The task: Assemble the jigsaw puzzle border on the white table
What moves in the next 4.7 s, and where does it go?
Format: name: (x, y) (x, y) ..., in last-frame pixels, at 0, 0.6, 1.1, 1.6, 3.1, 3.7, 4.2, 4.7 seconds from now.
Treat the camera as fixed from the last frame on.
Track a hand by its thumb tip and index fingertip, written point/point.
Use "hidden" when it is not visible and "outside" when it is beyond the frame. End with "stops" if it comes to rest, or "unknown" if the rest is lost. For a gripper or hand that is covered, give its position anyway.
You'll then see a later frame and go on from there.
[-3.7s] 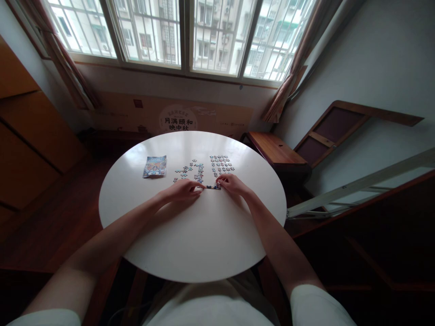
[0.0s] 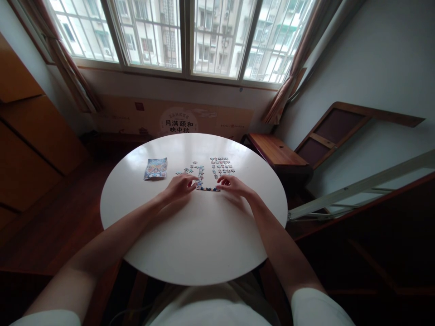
small jigsaw piece: hidden (186, 171) (192, 174) (203, 181) (217, 178) (216, 181) (215, 186) (215, 187)
left hand: (197, 184)/(199, 181) (195, 181)/(195, 180) (196, 181)/(197, 180) (205, 185)/(204, 176) (201, 192)/(199, 195) stops
right hand: (217, 187)/(218, 185) (217, 186)/(218, 185) (217, 179)/(217, 180) (204, 185)/(203, 185) (218, 180)/(217, 180) (217, 183)/(217, 183) (216, 186)/(215, 187) (216, 187)/(215, 188)

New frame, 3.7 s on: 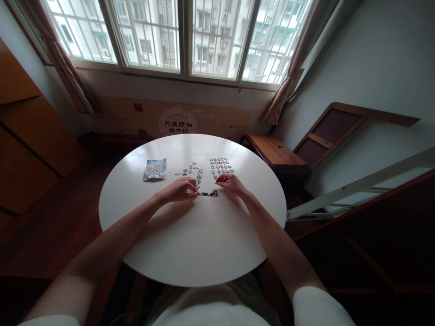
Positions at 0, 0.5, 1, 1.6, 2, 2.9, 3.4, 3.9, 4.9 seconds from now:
left hand: (199, 194)/(196, 198) (200, 194)/(196, 198) (199, 194)/(196, 198) (200, 194)/(196, 198) (200, 194)/(195, 198) (200, 195)/(189, 197) (194, 184)/(184, 187) (177, 173)/(177, 171) (186, 181)/(186, 177)

